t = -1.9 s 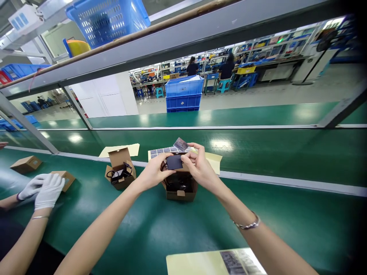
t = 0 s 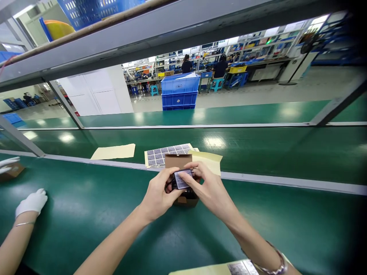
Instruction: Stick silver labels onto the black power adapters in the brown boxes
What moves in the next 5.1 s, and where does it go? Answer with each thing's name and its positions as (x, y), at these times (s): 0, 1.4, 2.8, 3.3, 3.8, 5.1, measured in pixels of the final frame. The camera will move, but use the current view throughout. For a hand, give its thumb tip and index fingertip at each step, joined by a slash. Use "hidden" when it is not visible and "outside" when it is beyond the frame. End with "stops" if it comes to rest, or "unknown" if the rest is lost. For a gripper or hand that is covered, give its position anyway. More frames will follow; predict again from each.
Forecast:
brown cardboard box: hidden outside (184, 206) stops
black power adapter: (182, 180) (92, 181) hidden hidden hidden hidden
black power adapter: hidden hidden (209, 209) (209, 209) (209, 209) (184, 168)
yellow sheet of silver labels: (221, 270) (221, 270) outside outside outside outside
silver label: (183, 179) (92, 180) hidden hidden hidden hidden
silver label: hidden hidden hidden outside (290, 226) (207, 162)
right hand: (183, 171)/(184, 169) (319, 228)/(291, 202) outside outside (293, 255)/(291, 231) (206, 190)/(210, 165)

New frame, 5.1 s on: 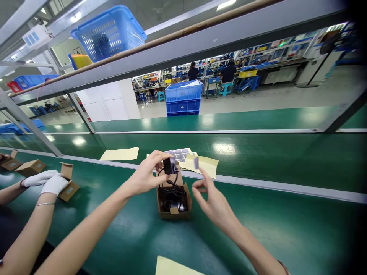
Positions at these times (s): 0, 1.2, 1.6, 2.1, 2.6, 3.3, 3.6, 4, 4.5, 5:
brown cardboard box: (174, 199) (174, 199) (174, 199) (174, 199) (174, 199) (144, 192) (122, 190) (62, 185) stops
brown cardboard box: outside outside outside outside outside outside outside (344, 214) (289, 199) (183, 196)
black power adapter: (170, 165) (178, 199) (177, 200) (177, 199) (170, 186) (134, 187) (119, 184) (93, 179) stops
yellow sheet of silver labels: (175, 268) (175, 268) (175, 268) (175, 268) (175, 268) (175, 268) (175, 268) outside outside (185, 273)
silver label: (196, 163) (184, 200) (182, 200) (181, 199) (171, 186) (133, 187) (119, 184) (93, 178) (93, 178) hidden
left hand: (169, 176)/(175, 160) (177, 212)/(179, 189) (178, 212)/(179, 190) (175, 208)/(177, 189) (170, 196)/(170, 179) (133, 188)/(139, 180) unknown
right hand: (193, 186)/(198, 166) (185, 191)/(190, 198) (185, 193)/(188, 200) (180, 188)/(176, 196) (217, 166)/(200, 179) outside outside unknown

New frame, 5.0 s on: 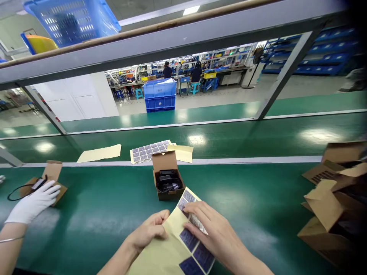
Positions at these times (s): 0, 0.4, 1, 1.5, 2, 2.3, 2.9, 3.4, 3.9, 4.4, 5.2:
black power adapter: (167, 178) (167, 178) (167, 178) (167, 178) (164, 169) (167, 163) (159, 165) (152, 170) (145, 171) (139, 166) (163, 174)
yellow sheet of silver labels: (175, 241) (188, 248) (190, 252) (200, 234) stops
silver label: (189, 238) (214, 246) (214, 245) (211, 158) (168, 134) (177, 133) (169, 135) (139, 152) (91, 139) (113, 148) (163, 173)
left hand: (167, 238)/(162, 224) (194, 233)/(187, 229) (196, 224)/(184, 227) (177, 194)/(176, 192) (162, 168)/(161, 170) (165, 167)/(166, 176) (159, 174)/(159, 160) (159, 181)/(156, 166) (161, 187)/(158, 172) (162, 187)/(158, 172) (158, 187)/(158, 179)
right hand: (187, 220)/(185, 216) (200, 241)/(195, 237) (211, 251)/(198, 241) (219, 193)/(216, 179) (169, 167)/(168, 144) (171, 165)/(179, 143) (173, 160)/(173, 138) (176, 158)/(179, 163) (162, 171)/(165, 176) (163, 173)/(167, 170) (201, 173)/(191, 173)

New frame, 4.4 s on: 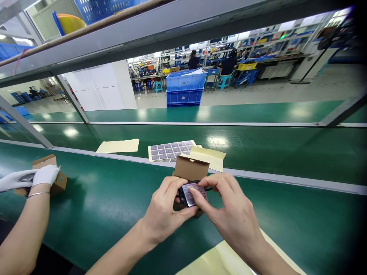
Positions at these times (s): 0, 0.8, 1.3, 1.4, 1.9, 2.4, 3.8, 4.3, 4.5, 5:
brown cardboard box: hidden hidden outside outside (224, 209) stops
black power adapter: (192, 194) (208, 197) (106, 187) (106, 187) (106, 187) (106, 187) (106, 187) hidden hidden hidden
black power adapter: hidden hidden hidden hidden (224, 190) (224, 190) (205, 180) (228, 185) (224, 200) (225, 205)
yellow sheet of silver labels: (229, 260) (229, 260) (229, 260) (229, 260) (237, 274) outside (230, 274) stops
silver label: hidden (215, 198) (106, 187) (106, 187) (106, 187) (106, 187) (106, 187) hidden hidden hidden
silver label: hidden hidden hidden hidden (260, 259) outside (256, 170) (259, 160) (255, 170) (257, 152)
left hand: (193, 203)/(190, 184) (182, 197)/(183, 186) (161, 196)/(157, 189) (196, 226)/(184, 214) (236, 262)/(244, 239) (269, 268)/(277, 260) (196, 180)/(198, 181) (201, 167)/(197, 167) (225, 197)/(215, 198) (210, 212)/(214, 189)
right hand: (197, 186)/(202, 183) (257, 198)/(234, 192) outside (339, 220)/(333, 224) (246, 217)/(242, 220) (269, 255)/(255, 252) (239, 197)/(241, 173) (224, 180)/(235, 157) (219, 204)/(235, 171) (238, 187)/(237, 153)

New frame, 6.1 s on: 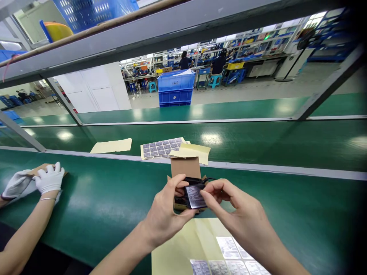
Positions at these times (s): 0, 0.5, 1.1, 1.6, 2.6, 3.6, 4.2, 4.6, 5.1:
brown cardboard box: (188, 185) (188, 185) (168, 183) (48, 174) stops
brown cardboard box: outside outside outside (259, 177) (160, 167) stops
black power adapter: (193, 196) (199, 194) (170, 182) (82, 175) hidden hidden hidden hidden hidden
black power adapter: hidden hidden hidden hidden (159, 167) (159, 167) (144, 157) (155, 153) (151, 157)
yellow sheet of silver labels: (204, 248) (204, 248) (204, 248) (204, 248) (213, 267) (210, 238) stops
silver label: (196, 196) (200, 194) (170, 182) (82, 175) hidden hidden hidden hidden hidden
silver label: hidden hidden hidden hidden outside (236, 213) (178, 132) (158, 131) (168, 131)
black plastic ring clamp: hidden hidden hidden hidden hidden hidden (143, 182) (124, 190) (96, 202)
left hand: (193, 208)/(185, 177) (189, 202)/(191, 187) (160, 182)/(166, 178) (142, 192)/(142, 178) (212, 274)/(213, 258) (190, 195)/(182, 190) (147, 163)/(142, 150) (144, 155)/(148, 148) (150, 165)/(148, 152)
right hand: (203, 190)/(206, 196) (197, 191)/(193, 182) outside (241, 176)/(241, 179) outside (254, 223)/(248, 216) (177, 151)/(180, 136) (156, 150)/(159, 133) (172, 132)/(174, 130)

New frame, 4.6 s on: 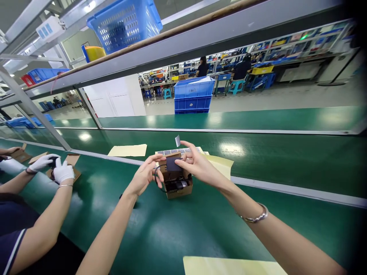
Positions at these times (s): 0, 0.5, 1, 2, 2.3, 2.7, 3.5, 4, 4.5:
brown cardboard box: hidden hidden hidden hidden hidden hidden outside (260, 195) (210, 202)
black power adapter: (174, 162) (169, 166) (176, 180) (179, 183) (179, 183) (171, 175) (142, 170) (124, 167) (124, 167)
yellow sheet of silver labels: (232, 267) (232, 267) (232, 267) (232, 267) (232, 267) (232, 267) (232, 267) outside outside
silver label: (178, 141) (190, 141) (177, 178) (179, 183) (179, 183) (171, 175) (142, 170) (124, 167) (124, 167)
black plastic ring clamp: (139, 196) (112, 204) stops
left hand: (163, 164)/(166, 156) (168, 174)/(167, 161) (175, 190)/(174, 174) (176, 191)/(175, 176) (174, 190)/(174, 176) (168, 180)/(169, 170) unknown
right hand: (175, 160)/(178, 142) (194, 143)/(195, 141) (181, 171)/(186, 179) (180, 173)/(181, 185) (177, 181)/(179, 189) (261, 174)/(239, 176) outside (224, 196)/(230, 191) outside

